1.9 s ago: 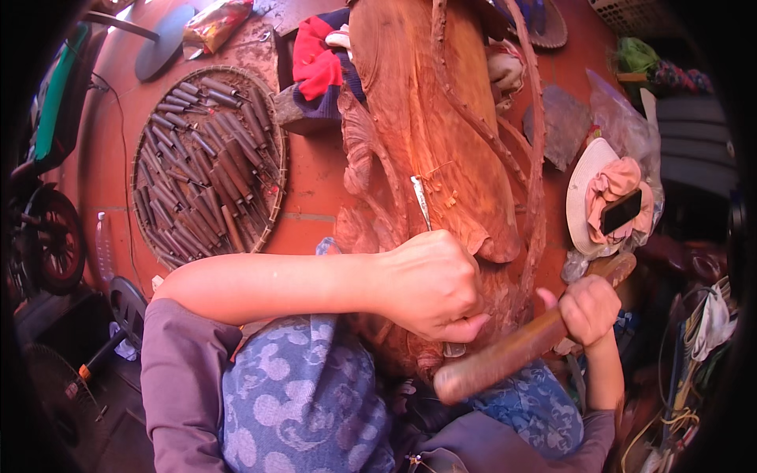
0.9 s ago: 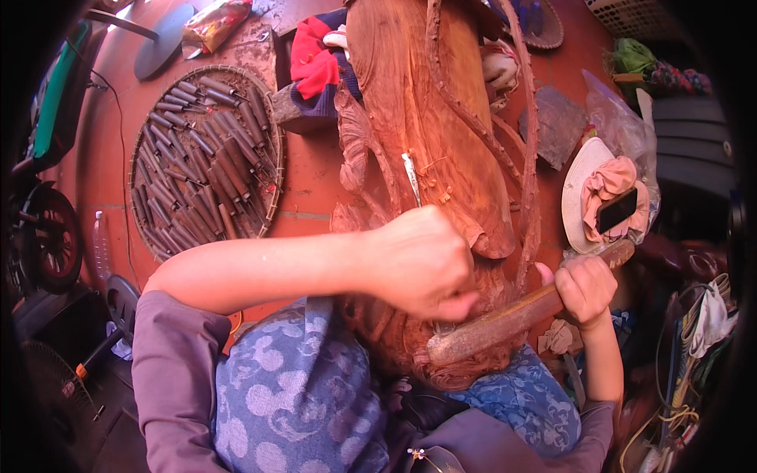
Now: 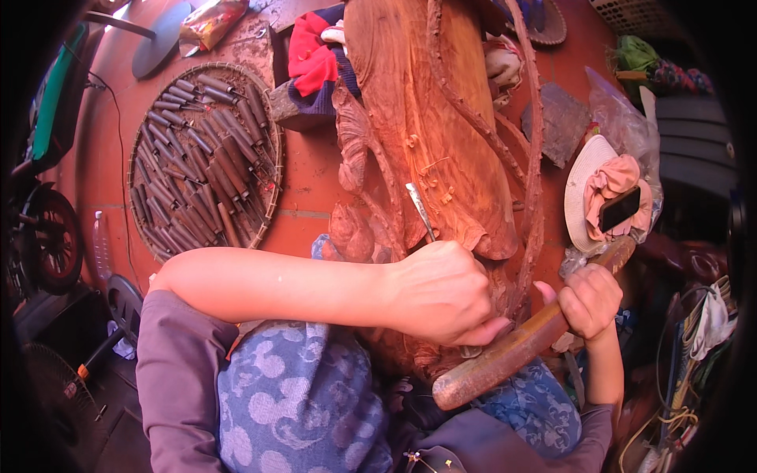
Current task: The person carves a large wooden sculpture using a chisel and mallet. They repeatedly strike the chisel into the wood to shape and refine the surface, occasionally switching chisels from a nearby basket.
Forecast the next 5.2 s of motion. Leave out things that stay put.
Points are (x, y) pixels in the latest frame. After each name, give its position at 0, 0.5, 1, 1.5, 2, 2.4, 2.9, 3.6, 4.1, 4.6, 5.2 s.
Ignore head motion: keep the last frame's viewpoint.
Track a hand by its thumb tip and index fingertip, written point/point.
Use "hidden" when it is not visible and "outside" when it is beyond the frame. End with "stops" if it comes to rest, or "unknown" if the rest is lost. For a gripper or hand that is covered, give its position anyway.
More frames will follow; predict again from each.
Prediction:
wooden mallet: (535, 335) (538, 326) (541, 324) (544, 325) (536, 335) (542, 321) (544, 316) (550, 325) (549, 325) (545, 316) (545, 324)
wood-handled chisel with shiny blade: (439, 253) (446, 244) (442, 238) (440, 232) (442, 244) (440, 242) (437, 232) (436, 222) (434, 215) (431, 210) (428, 205)
left hand: (489, 326)/(451, 308) (496, 306)/(459, 294) (491, 298)/(455, 286) (489, 293)/(454, 279) (489, 308)/(460, 295) (488, 303)/(452, 291) (486, 294)/(454, 281) (484, 284)/(456, 271) (480, 280)/(451, 264) (479, 278)/(448, 259) (471, 272)/(440, 257)
right hand: (543, 282)/(565, 291) (542, 276)/(564, 283) (542, 269)/(565, 278) (538, 276)/(560, 283) (540, 285)/(564, 292) (543, 274)/(565, 282) stops

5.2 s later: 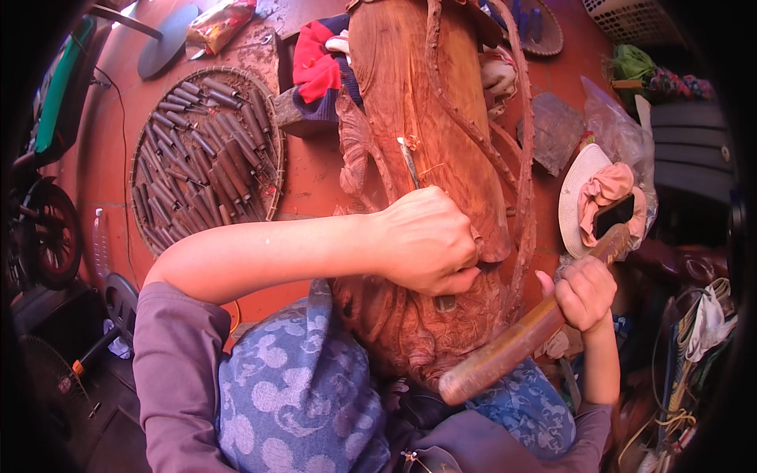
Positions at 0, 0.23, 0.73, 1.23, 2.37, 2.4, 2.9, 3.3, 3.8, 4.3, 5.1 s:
wooden mallet: (538, 325) (532, 335) (489, 364) (483, 359) (489, 363) (491, 363) (494, 356) (499, 357) (509, 355) (498, 361) (492, 360)
wood-handled chisel with shiny blade: (425, 209) (425, 225) (391, 246) (302, 28) (184, 153) (185, 155) (193, 166) (188, 192) (194, 215) (212, 193) hidden
left hand: (465, 274)/(435, 259) (459, 305)/(430, 286) (468, 305)/(461, 265) outside (178, 125)/(176, 111) (179, 126)/(177, 111) (187, 136)/(186, 125) (182, 165)/(178, 153) (189, 175)/(183, 175) (223, 189)/(210, 184) (423, 154)/(412, 132)
right hand: (539, 273)/(560, 281) (539, 284)/(560, 292) (497, 359)/(505, 347) (498, 358)/(504, 345) (495, 360)/(502, 345) (495, 359)/(503, 345) (500, 354)/(506, 336) (505, 356)/(507, 335) (509, 352)/(512, 333) (506, 356)/(507, 336) (503, 356)/(502, 334)

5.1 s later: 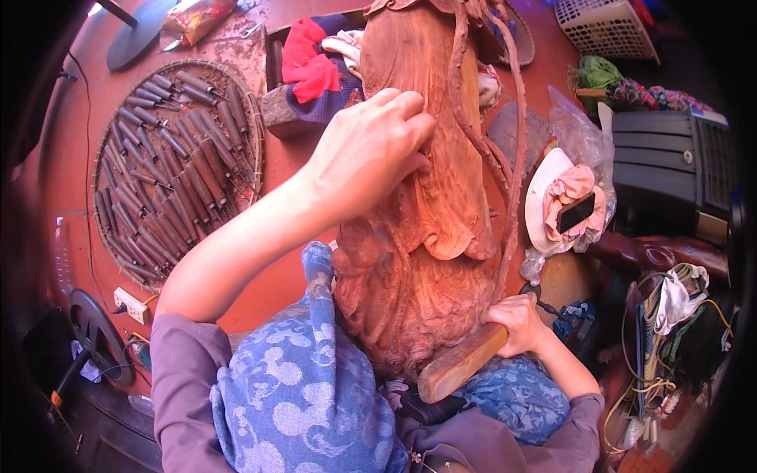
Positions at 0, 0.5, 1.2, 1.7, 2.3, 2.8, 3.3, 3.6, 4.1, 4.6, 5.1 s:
wooden mallet: (479, 349) (482, 347) (499, 331) (496, 331) (494, 332) (493, 333) (493, 332) (494, 329) (529, 368) stops
left hand: (423, 161)/(416, 139) (183, 104)/(183, 112) (131, 242)/(129, 235) (121, 251)/(122, 247) (123, 255)/(121, 244) (133, 205)/(131, 202) (142, 194)/(138, 192) (132, 245)/(130, 238) (129, 255)/(127, 246) (171, 232)/(172, 230) (154, 257)/(154, 253)
right hand: (488, 344)/(486, 324) (488, 341)/(486, 322) (497, 332)/(501, 316) (495, 331)/(500, 316) (494, 333)/(499, 317) (494, 333)/(499, 317) (494, 333)/(499, 316) (494, 333)/(499, 315) (538, 369)/(547, 351) (546, 370)/(538, 344) (551, 369)/(540, 342)

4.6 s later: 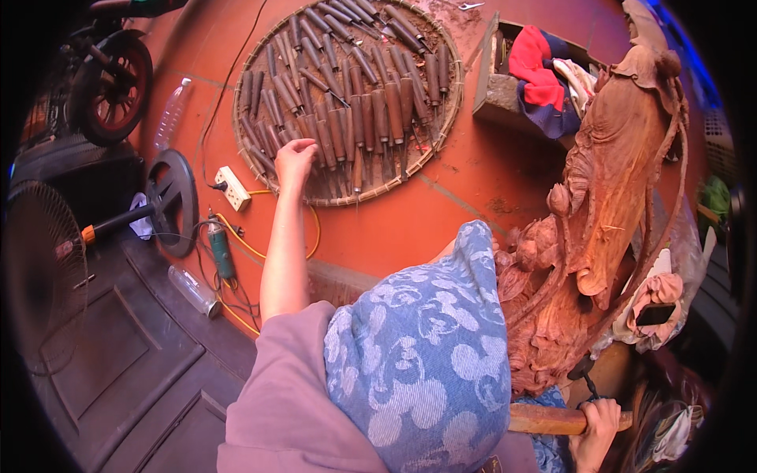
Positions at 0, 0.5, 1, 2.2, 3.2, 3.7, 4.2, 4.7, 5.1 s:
wood-handled chisel with narrow dark blade: hidden hidden hidden (305, 134) (406, 85) (400, 100) (408, 101) (460, 87) (553, 203)
left hand: (313, 144)/(313, 142) (278, 158)/(279, 154) (273, 160)/(272, 161) (315, 114)/(314, 110) (408, 18)/(428, 24) (393, 29)/(424, 35) (398, 29)/(428, 34) (487, 83)/(488, 86) (584, 243)/(589, 218)
right hand: (577, 431)/(586, 404) (577, 434)/(583, 406) (577, 428)/(583, 403) (571, 422)/(579, 408) (567, 427)/(569, 412) stops

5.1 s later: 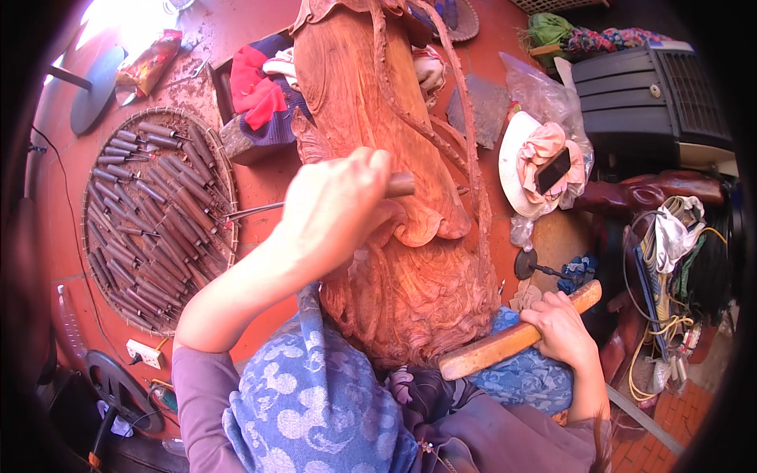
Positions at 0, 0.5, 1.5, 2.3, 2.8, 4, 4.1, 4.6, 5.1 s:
wood-handled chisel with narrow dark blade: (325, 199) (208, 80) (169, 192) (181, 196) (185, 194) (192, 195) (192, 196) (192, 195) (189, 136)
left hand: (389, 202)/(371, 180) (234, 69)/(220, 88) (115, 153)/(145, 120) (120, 153)/(164, 119) (124, 149)/(171, 117) (134, 144)/(178, 113) (131, 144)/(183, 116) (132, 146)/(183, 117) (131, 52)/(186, 32)

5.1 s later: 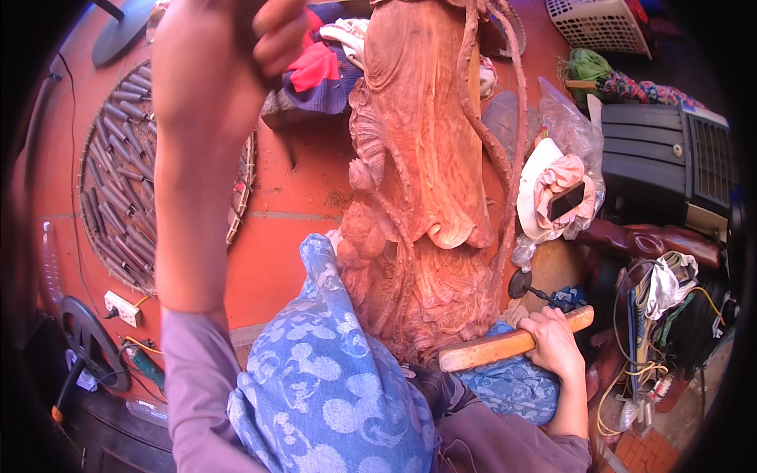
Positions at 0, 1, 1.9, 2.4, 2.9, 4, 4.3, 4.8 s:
wood-handled chisel with narrow dark blade: (258, 71) (392, 57) (391, 53) (430, 37) (429, 39) (431, 50) stops

